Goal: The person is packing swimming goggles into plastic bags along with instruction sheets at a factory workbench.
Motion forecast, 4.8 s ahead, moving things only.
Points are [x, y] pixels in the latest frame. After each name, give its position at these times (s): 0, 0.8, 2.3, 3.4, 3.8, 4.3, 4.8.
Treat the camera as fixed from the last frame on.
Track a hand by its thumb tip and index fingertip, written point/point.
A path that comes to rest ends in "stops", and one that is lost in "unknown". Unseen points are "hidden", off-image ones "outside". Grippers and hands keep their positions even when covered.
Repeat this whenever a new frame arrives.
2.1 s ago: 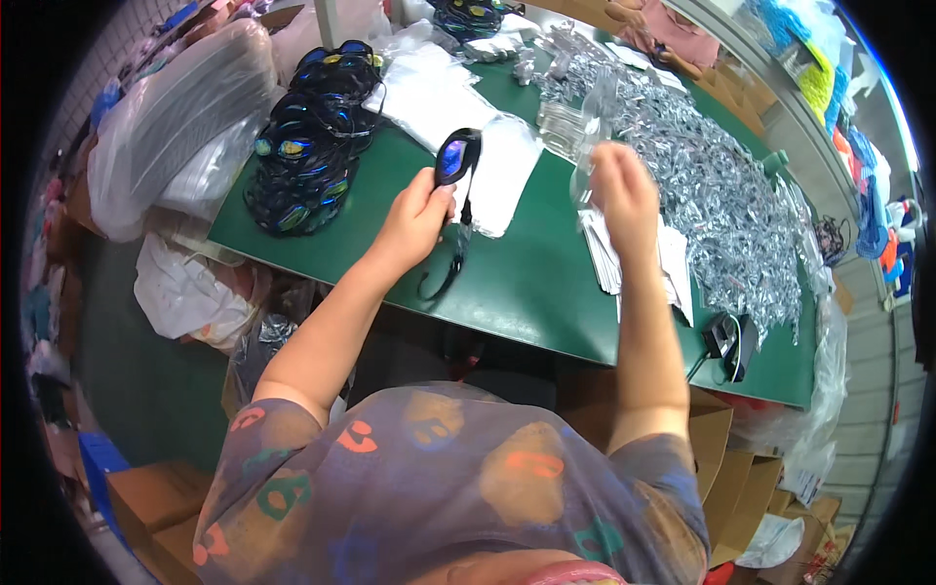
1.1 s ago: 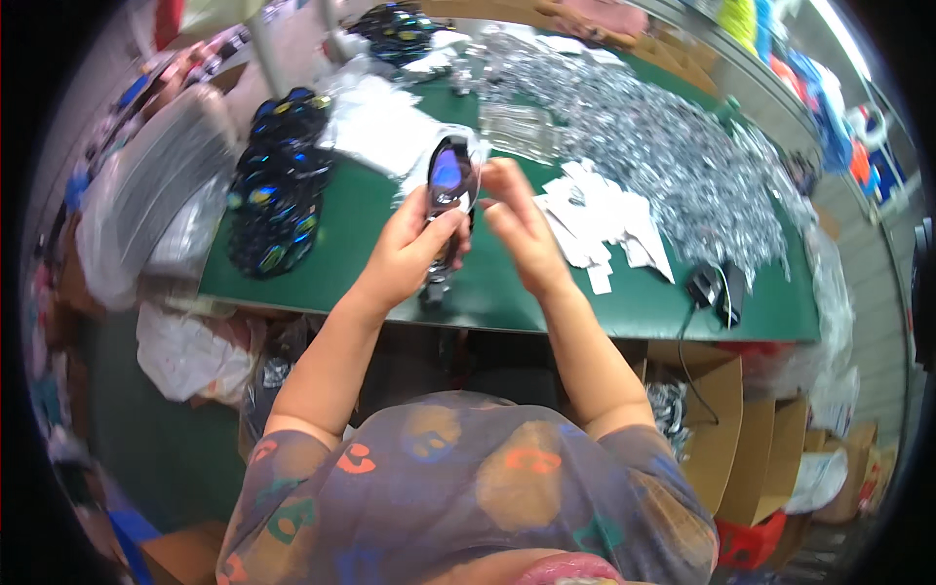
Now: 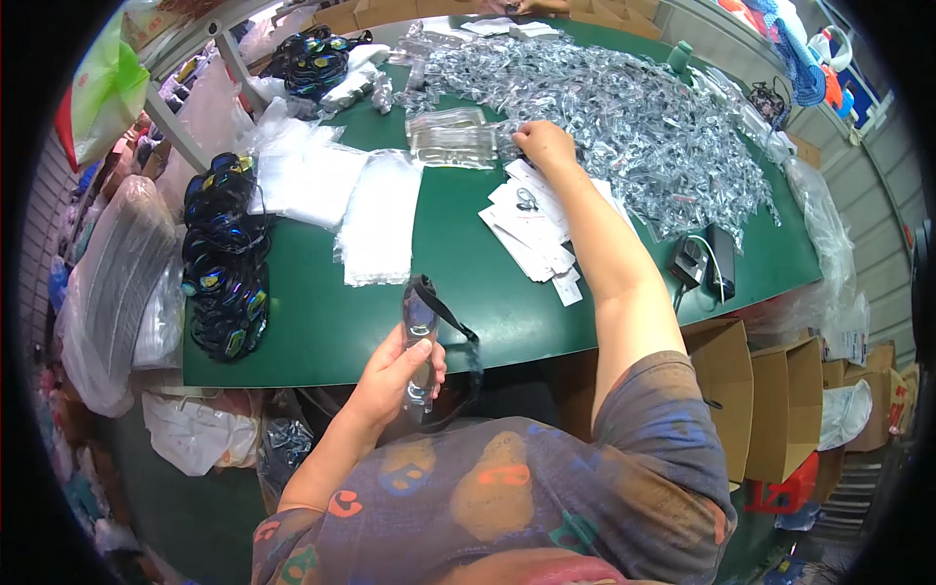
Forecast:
black swimming goggles with mirrored lenses: [420, 348] [435, 331] [441, 356] [417, 321] [410, 341] [373, 333] [370, 335]
clear plastic goggle insert: [418, 348] [430, 322] [441, 353] [413, 309] hidden hidden hidden
small clear accessory packet: [513, 137] [433, 337] [441, 363] hidden hidden hidden hidden
folded white instruction sheet: hidden [574, 246] [600, 222] [370, 374] [352, 377] [292, 390] [327, 370]
left hand: [428, 343]/[433, 337] [438, 341]/[450, 323] [446, 369]/[458, 338] [411, 324]/[438, 318] [426, 341]/[440, 331] [358, 344]/[391, 305] [385, 344]/[392, 312]
right hand: [515, 138]/[521, 137] [447, 346]/[453, 344] [591, 226]/[606, 228] [430, 377]/[442, 376] [423, 397]/[436, 370] [418, 337]/[392, 336] [373, 245]/[382, 228]

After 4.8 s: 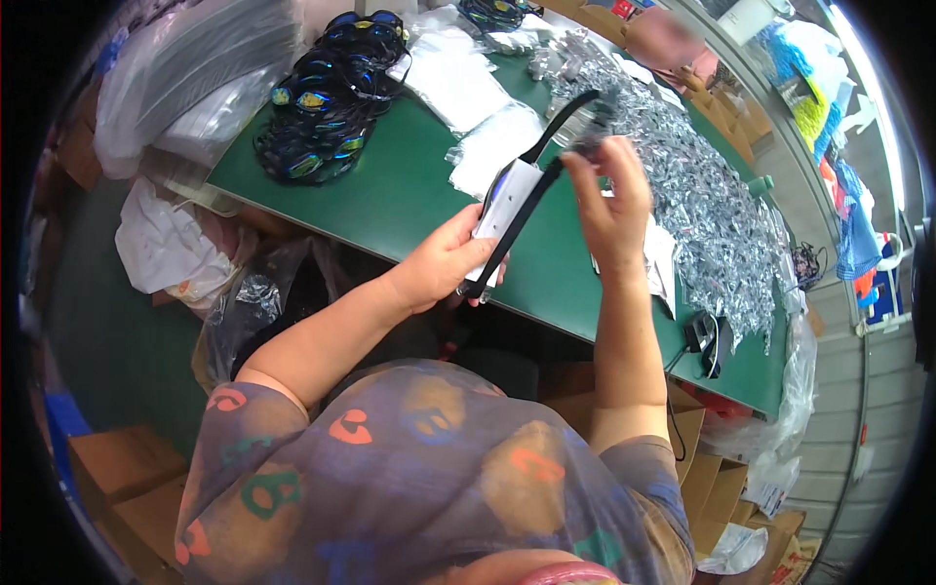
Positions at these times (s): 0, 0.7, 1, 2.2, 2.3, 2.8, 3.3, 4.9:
black swimming goggles with mirrored lenses: [494, 227] [488, 249] [468, 274] [676, 284] [658, 296] [588, 310] [580, 308] [625, 284]
folded white instruction sheet: [503, 216] [485, 247] [454, 280] hidden hidden hidden hidden hidden
clear plastic zip bag: hidden hidden hidden hidden hidden [518, 153] [515, 154] [480, 348]
left hand: [496, 243]/[507, 223] [479, 245]/[500, 253] [470, 232]/[508, 268] [460, 258]/[468, 236] [445, 263]/[454, 245] [475, 127]/[480, 122] [491, 146]/[491, 144] [451, 292]/[453, 311]
right hand: [566, 160]/[582, 155] [529, 207]/[514, 185] [531, 255]/[507, 240] [651, 270]/[665, 265] [629, 284]/[642, 287] [575, 302]/[590, 296] [568, 306]/[587, 289] [594, 283]/[604, 275]

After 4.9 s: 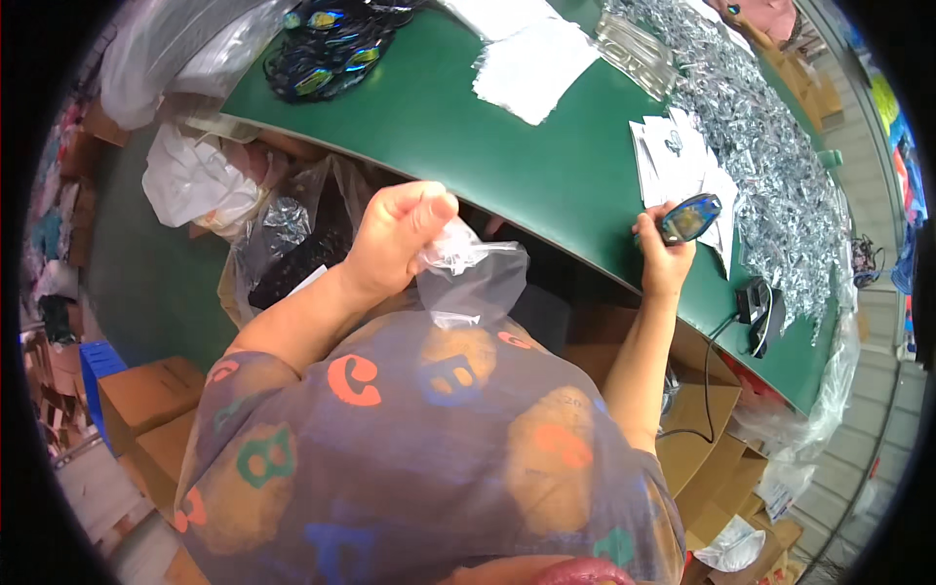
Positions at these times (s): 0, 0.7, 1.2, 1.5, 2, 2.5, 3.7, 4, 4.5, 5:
black swimming goggles with mirrored lenses: [677, 225] [632, 229] [606, 179] [615, 170] [626, 171] [553, 183] [617, 195] [617, 200] [593, 206] [545, 223]
clear plastic zip bag: [471, 278] [492, 203] [528, 174] [549, 137] [525, 165] [534, 152] [557, 164] [566, 155] [565, 158] [560, 175]
left hand: [444, 207]/[450, 231] [506, 176]/[507, 171] [507, 172]/[506, 167] [525, 164]/[539, 152] [514, 160]/[525, 152] [519, 186]/[528, 181] [546, 190]/[557, 188] [513, 131]/[516, 122] [518, 133]/[519, 126] [534, 179]/[543, 171]
right hand: [641, 218]/[653, 211] [573, 235]/[600, 199] [529, 189]/[565, 151] [545, 170]/[578, 135] [552, 172]/[580, 143] [536, 188]/[562, 165] [562, 193]/[576, 185] [564, 197]/[584, 185] [542, 205]/[554, 200] [523, 250]/[560, 253]

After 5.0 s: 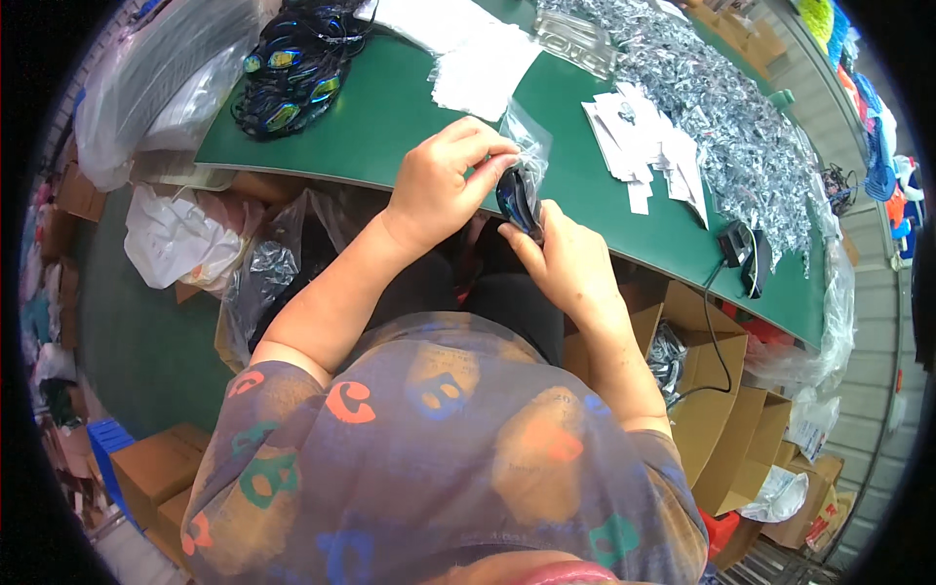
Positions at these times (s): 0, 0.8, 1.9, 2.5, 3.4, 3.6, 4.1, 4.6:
black swimming goggles with mirrored lenses: [519, 203] [533, 218] [519, 204] [484, 235] [501, 227] [501, 228] [503, 234] [525, 234]
clear plastic zip bag: [525, 149] [528, 134] [506, 142] [467, 170] [498, 195] [498, 200] [509, 223] [538, 225]
left hand: [502, 162]/[509, 152] [494, 223]/[492, 222] [481, 246]/[476, 178] [463, 206]/[470, 193] [474, 238]/[474, 214] [477, 243]/[480, 236] [474, 246]/[476, 240] [495, 241]/[495, 235]
right hand: [504, 232]/[539, 229] [523, 235]/[512, 218] [523, 245]/[506, 213] [492, 285]/[507, 218] [508, 253]/[514, 245] [513, 250]/[513, 246] [488, 283]/[508, 252] [502, 271]/[522, 247]

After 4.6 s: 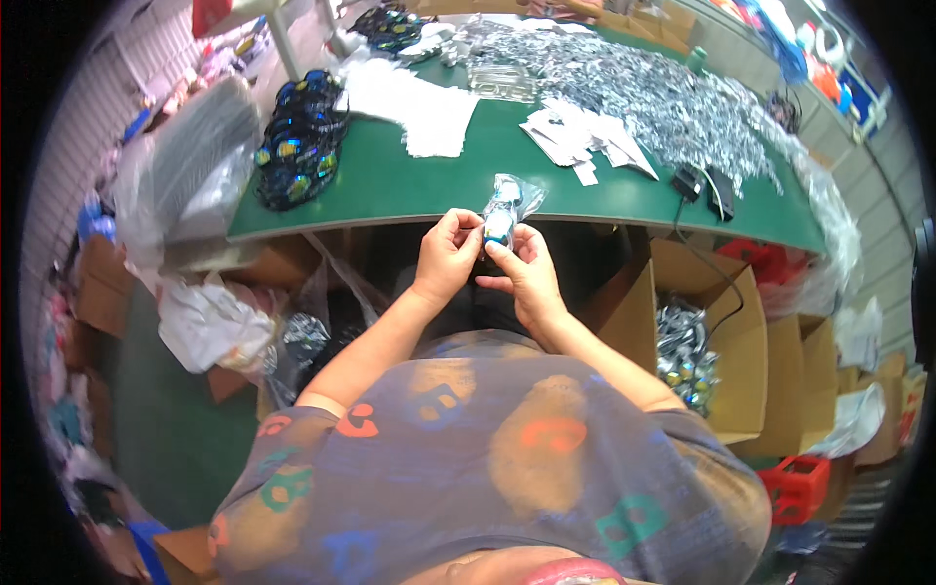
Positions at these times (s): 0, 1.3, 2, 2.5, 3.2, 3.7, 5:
black swimming goggles with mirrored lenses: [502, 218] [492, 232] [487, 298] [484, 282] [485, 290] [490, 278] [503, 297]
clear plastic zip bag: [509, 208] [493, 236] [482, 291] [485, 280] [487, 292] [492, 277] [506, 290]
left hand: [482, 231]/[480, 227] [479, 270]/[465, 269] [452, 272]/[440, 257] [487, 284]/[482, 264] [488, 260]/[491, 253] [494, 284]/[489, 257] [494, 276]/[494, 278]
right hand: [492, 246]/[504, 231] [515, 271]/[513, 261] [497, 257]/[474, 296] [492, 252]/[472, 282] [490, 266]/[474, 288] [500, 254]/[477, 282] [498, 268]/[482, 293]

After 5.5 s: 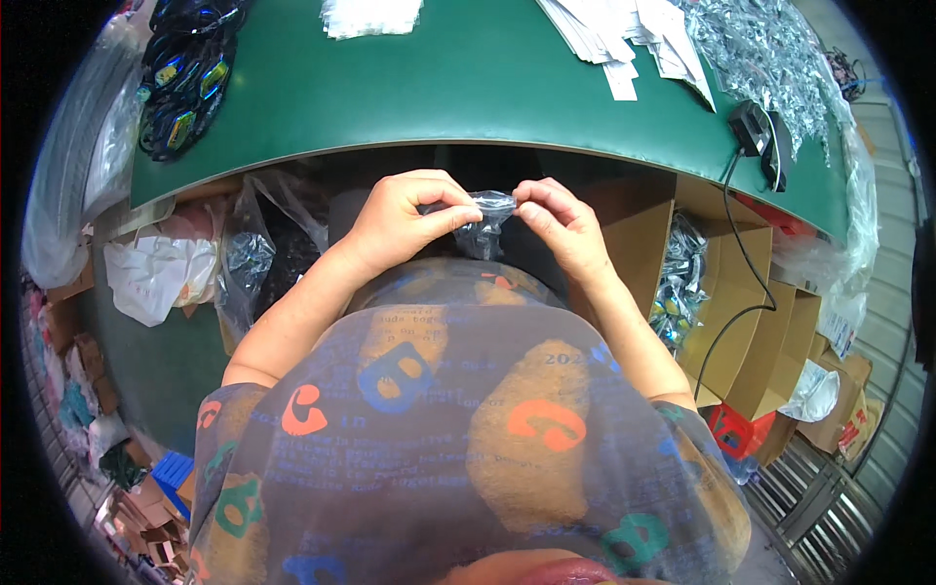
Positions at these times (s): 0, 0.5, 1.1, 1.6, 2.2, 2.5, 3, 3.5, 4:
left hand: [470, 217]/[470, 213] [473, 215]/[474, 209] [478, 203]/[477, 199] [478, 200]/[477, 197] [481, 200]/[479, 197] [483, 207]/[469, 173] [488, 211]/[491, 185] [488, 201]/[496, 200] [485, 191]/[491, 189]
right hand: [521, 211]/[514, 202] [513, 204]/[511, 201] [530, 186]/[517, 187] [514, 196]/[509, 190] [507, 195]/[501, 193] [502, 196]/[498, 195] [502, 194]/[498, 195] [512, 199]/[510, 203] [499, 190]/[497, 187]

